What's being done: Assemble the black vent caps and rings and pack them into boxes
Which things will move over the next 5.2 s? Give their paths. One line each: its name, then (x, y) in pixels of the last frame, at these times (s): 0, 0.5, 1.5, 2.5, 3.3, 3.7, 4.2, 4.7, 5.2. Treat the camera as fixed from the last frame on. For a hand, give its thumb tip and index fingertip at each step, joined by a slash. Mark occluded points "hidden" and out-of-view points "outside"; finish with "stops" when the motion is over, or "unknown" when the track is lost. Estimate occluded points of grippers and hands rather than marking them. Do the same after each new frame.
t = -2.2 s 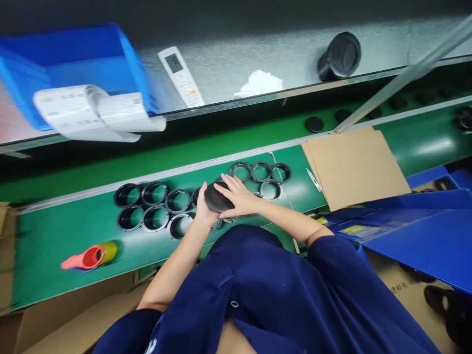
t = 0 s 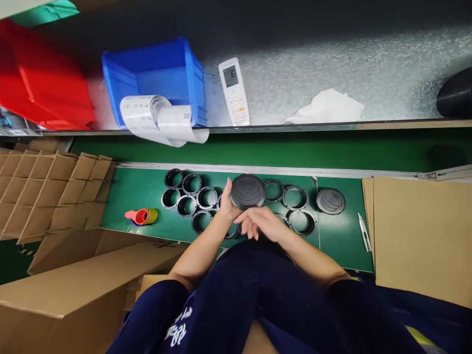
black louvered vent cap: (247, 192) (233, 217) (284, 196) (299, 192) stops
black louvered vent cap: hidden hidden (439, 152) (439, 152) (327, 145) (258, 220) (217, 215) (223, 219) (246, 207)
left hand: (231, 176)/(250, 174) (214, 196)/(238, 193) (245, 194)/(255, 196) (241, 199)/(239, 196) (251, 190)/(253, 189) (245, 193)/(265, 200) (203, 206)/(218, 201) (202, 205)/(223, 203) (230, 203)/(243, 201)
right hand: (248, 205)/(236, 219) (241, 213)/(235, 207) (266, 204)/(280, 180) (399, 149)/(395, 150) (334, 147)/(334, 148) (253, 199)/(250, 196) (226, 216)/(225, 204) (246, 217)/(235, 201) (239, 215)/(248, 189)

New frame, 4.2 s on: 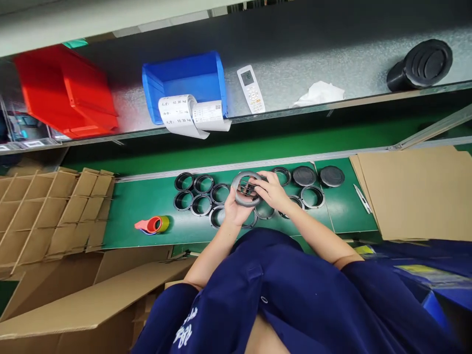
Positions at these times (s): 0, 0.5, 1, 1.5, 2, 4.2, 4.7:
black louvered vent cap: (304, 176) (304, 176) (304, 176) (304, 176) (301, 172) outside (142, 344)
black louvered vent cap: (247, 189) (253, 190) (263, 189) (282, 171) (281, 171) outside (149, 314)
black plastic ring: (303, 179) (303, 179) (303, 179) (303, 179) (301, 175) outside (136, 353)
black plastic ring: (280, 177) (280, 177) (280, 177) (280, 177) (280, 177) outside (148, 319)
left hand: (233, 184)/(245, 178) (231, 183)/(250, 178) (250, 186)/(260, 185) (240, 201)/(245, 200) (275, 199)/(276, 197) outside (154, 333)/(133, 342)
right hand: (255, 188)/(249, 183) (274, 182)/(259, 177) (258, 198)/(262, 174) (270, 169)/(277, 156) (292, 168)/(299, 158) outside/(139, 350) (156, 324)/(138, 313)

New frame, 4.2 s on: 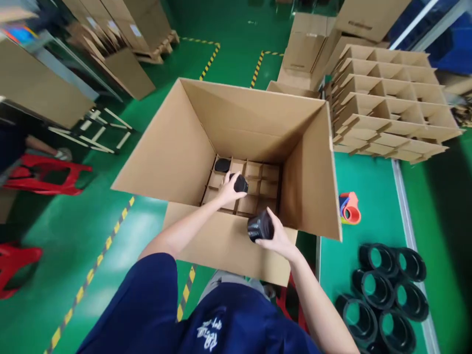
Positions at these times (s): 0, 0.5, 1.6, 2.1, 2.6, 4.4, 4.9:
black louvered vent cap: (239, 183) (238, 166) (242, 167) (242, 167) (242, 167) hidden hidden
black louvered vent cap: (265, 225) (254, 171) (258, 170) (258, 170) (258, 170) (258, 170) hidden
black plastic ring: (238, 186) (238, 166) (246, 166) hidden hidden hidden hidden
black plastic ring: (256, 229) (253, 172) (260, 169) hidden hidden hidden hidden
left hand: (245, 196)/(241, 175) (241, 174)/(241, 159) (258, 192)/(256, 190) unknown
right hand: (259, 242)/(269, 208) (247, 177)/(258, 163) (250, 212)/(248, 205) outside outside unknown

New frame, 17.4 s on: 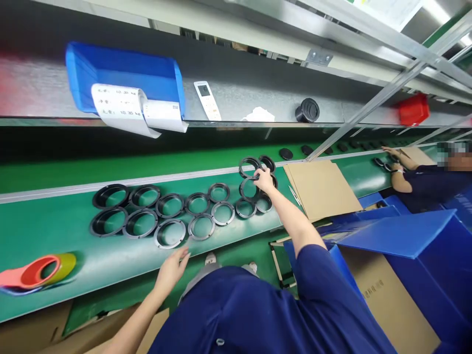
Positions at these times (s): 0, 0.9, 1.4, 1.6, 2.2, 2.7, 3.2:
bunch of black plastic rings: (258, 176) (250, 181) stops
black louvered vent cap: (285, 153) (285, 153) (279, 150) (258, 151) (187, 194) (199, 208) (212, 209)
left hand: (191, 254)/(192, 251) (215, 215)/(209, 215) unknown
right hand: (258, 184)/(257, 177) (269, 158)/(269, 161) (279, 150)/(278, 152) (257, 152)/(259, 156) (199, 198)/(195, 204) (208, 202)/(200, 200) (231, 194)/(216, 196)

